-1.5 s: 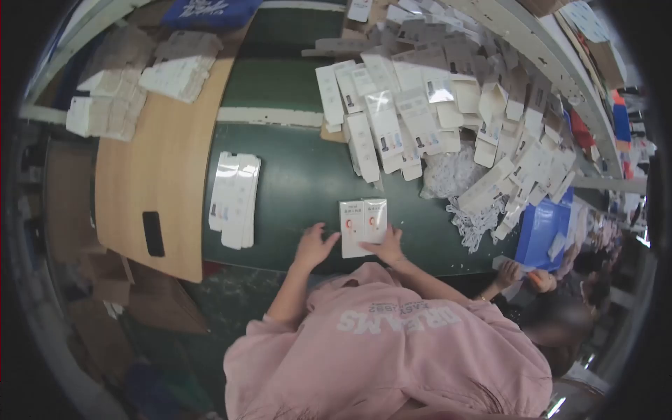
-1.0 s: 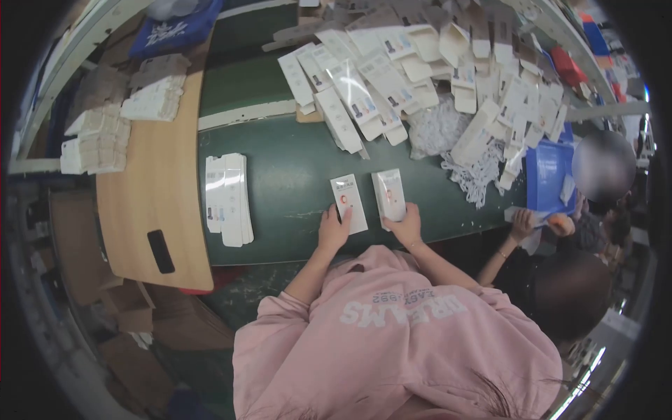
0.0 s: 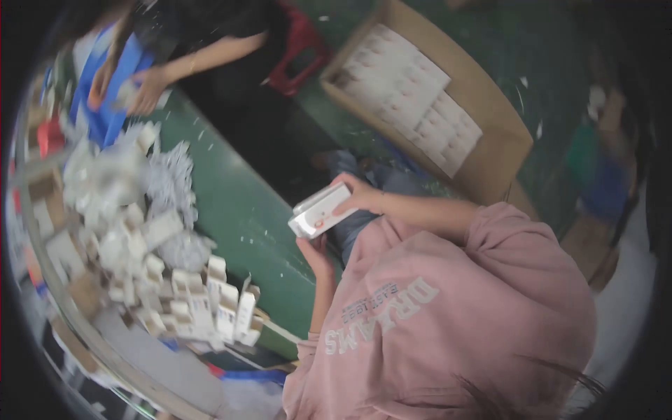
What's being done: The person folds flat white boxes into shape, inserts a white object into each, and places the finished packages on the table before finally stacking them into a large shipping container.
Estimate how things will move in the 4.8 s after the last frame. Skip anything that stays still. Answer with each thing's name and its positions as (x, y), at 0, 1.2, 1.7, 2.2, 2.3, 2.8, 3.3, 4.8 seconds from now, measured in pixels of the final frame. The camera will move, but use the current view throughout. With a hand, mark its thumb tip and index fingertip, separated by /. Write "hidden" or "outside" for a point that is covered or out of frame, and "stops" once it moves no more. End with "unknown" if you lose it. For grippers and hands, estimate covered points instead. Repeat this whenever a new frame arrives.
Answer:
closed white product box: (322, 212) (446, 112) (444, 114) (468, 103) (468, 103) hidden hidden hidden
white folding box: (337, 342) (337, 342) (337, 342) (337, 342) (337, 342) (337, 342) (337, 342) (377, 370)
left hand: (300, 238)/(301, 228) (309, 193)/(302, 193) (308, 192)/(303, 193) (311, 195)/(302, 193) (356, 164)/(350, 158) (324, 156)/(324, 151) (478, 254)/(479, 232) (390, 359)/(380, 371)
right hand: (337, 215)/(335, 189) (451, 113)/(466, 116) (449, 118)/(457, 117) (401, 106)/(416, 86) (363, 155)/(352, 113) (361, 324)/(328, 320) (330, 199)/(316, 199) (372, 371)/(368, 368)

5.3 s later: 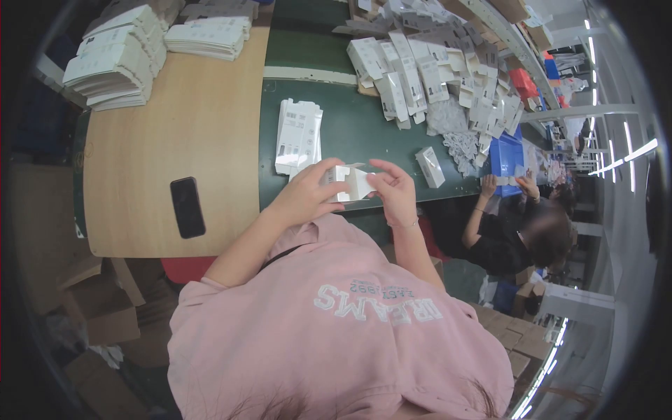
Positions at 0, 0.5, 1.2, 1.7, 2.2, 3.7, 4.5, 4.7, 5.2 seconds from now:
white folding box: (344, 184) (354, 176) (364, 170) (359, 145) (341, 133) (490, 59) hidden hidden hidden
white folding box: (298, 136) (298, 136) (298, 136) (298, 136) (298, 136) (302, 131) (368, 174) (376, 183) (383, 183)
left hand: (342, 203)/(347, 189) (355, 195)/(350, 187) (348, 189)/(353, 147) (352, 146)/(337, 128) (333, 142)/(310, 130) (321, 146)/(301, 120) (368, 193)/(380, 171) (369, 198)/(392, 183) (381, 200)/(396, 203)
right hand: (368, 174)/(368, 164) (368, 161)/(346, 157) (378, 165)/(368, 158) (361, 185)/(370, 154) (359, 177)/(357, 162) (483, 68)/(488, 69) (396, 181)/(392, 175) (402, 181)/(397, 176) (408, 171)/(395, 176)

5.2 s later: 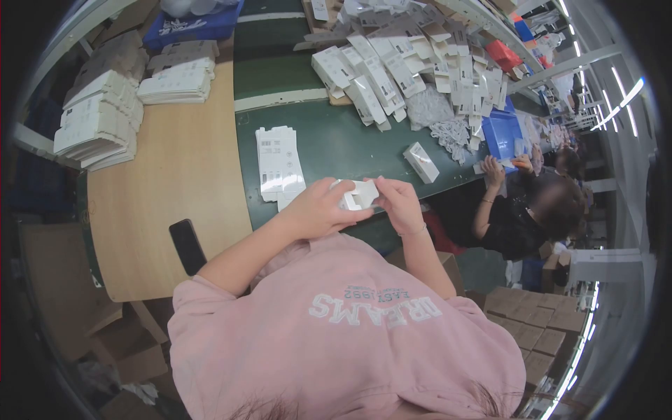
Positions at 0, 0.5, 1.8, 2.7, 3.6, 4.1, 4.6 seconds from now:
white folding box: (355, 195) (345, 195) (351, 198) (496, 127) hidden hidden hidden
white folding box: (279, 164) (279, 164) (279, 164) (279, 164) (279, 164) (283, 162) (378, 163)
left hand: (353, 214)/(368, 214) (335, 214)/(334, 179) (339, 208)/(337, 191) (388, 153)/(381, 155) (329, 155)/(296, 152) (307, 170)/(268, 156) (380, 187)/(380, 147)
right hand: (376, 178)/(365, 186) (367, 186)/(358, 175) (381, 222)/(372, 212) (495, 150)/(496, 151) (456, 130)/(449, 132) (426, 161)/(420, 161) (418, 167)/(410, 162)

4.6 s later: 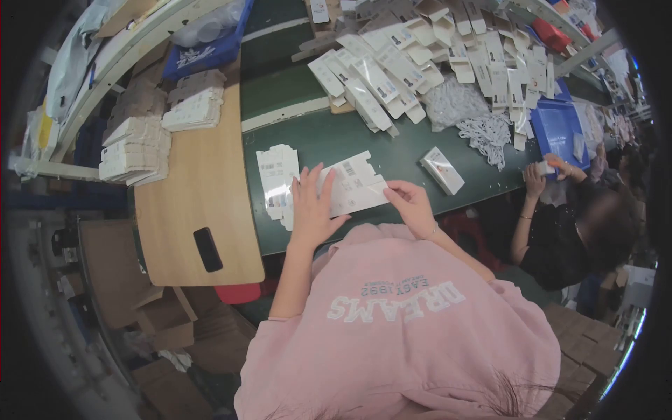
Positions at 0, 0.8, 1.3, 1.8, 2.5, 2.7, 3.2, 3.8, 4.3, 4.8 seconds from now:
white folding box: (344, 187) (416, 211) (415, 209) (408, 194) (426, 181) (432, 169) (454, 150) (550, 78) (547, 60) hidden
left hand: (346, 213)/(333, 173) (414, 229)/(417, 217) (419, 229)/(416, 214) (390, 207)/(385, 169) (405, 195)/(400, 156) (408, 192)/(408, 153) (442, 155)/(439, 157) (371, 165)/(356, 169) (325, 176)/(302, 178) (304, 189)/(268, 180)
right hand: (385, 192)/(379, 186) (436, 208)/(430, 209) (431, 198)/(419, 191) (430, 192)/(425, 175) (449, 179)/(444, 159) (478, 167)/(454, 153) (475, 174)/(473, 166) (552, 105)/(555, 113) (541, 60)/(541, 67) (497, 158)/(497, 157)

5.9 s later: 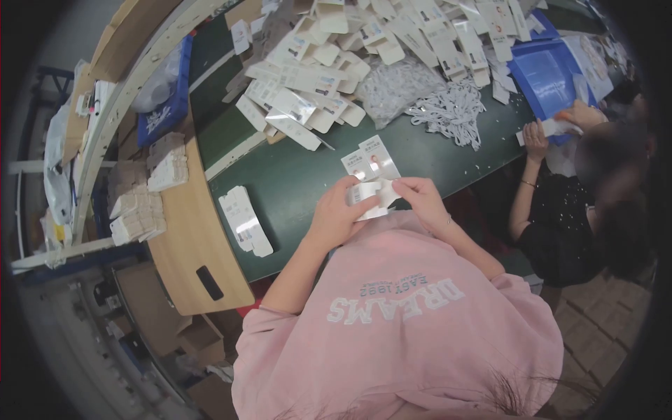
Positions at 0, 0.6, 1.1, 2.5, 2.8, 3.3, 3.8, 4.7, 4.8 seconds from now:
white folding box: (371, 197) (399, 205) (401, 200) (473, 52) outside hidden hidden hidden hidden
white folding box: (246, 220) (246, 220) (246, 220) (246, 220) (246, 220) (246, 220) (241, 217) (365, 206) (371, 206)
left hand: (365, 213)/(379, 197) (407, 227)/(402, 213) (399, 212)/(386, 176) (333, 165)/(339, 166) (287, 182)/(292, 181) (262, 214)/(232, 220) (258, 225)/(229, 226) (353, 226)/(368, 205) (366, 228)/(364, 214)
right hand: (395, 184)/(403, 198) (416, 189)/(407, 194) (419, 196)/(408, 179) (505, 89)/(505, 83) outside (420, 78)/(425, 76) (412, 161)/(411, 156) (387, 193)/(380, 191) (387, 194)/(381, 194)

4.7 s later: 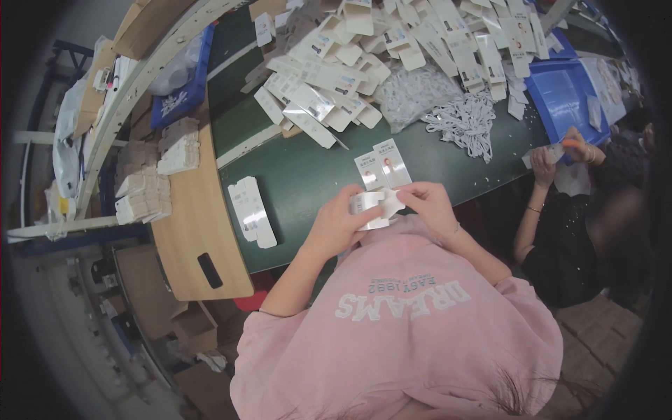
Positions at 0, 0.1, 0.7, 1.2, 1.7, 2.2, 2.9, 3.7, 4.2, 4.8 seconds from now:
white folding box: (376, 207) (382, 207) (399, 209) (413, 209) (400, 190) (401, 161) outside hidden hidden hidden
white folding box: (252, 212) (252, 212) (252, 212) (252, 212) (252, 212) (252, 212) (252, 212) (246, 207) (342, 186) (386, 188)
left hand: (362, 224)/(379, 205) (375, 228)/(375, 214) (406, 235)/(407, 226) (418, 243)/(419, 191) (386, 217)/(385, 180) (377, 178)/(380, 171) (294, 200)/(289, 200) (267, 215)/(237, 221) (356, 206)/(326, 170) (390, 213)/(385, 188)
right hand: (400, 195)/(393, 193) (400, 196)/(393, 195) (413, 197)/(385, 203) (427, 215)/(424, 192) (449, 202)/(431, 175) (439, 185)/(437, 170) (498, 7)/(500, 10) (437, 155)/(437, 151) (373, 181)/(370, 173) (402, 178)/(396, 171)

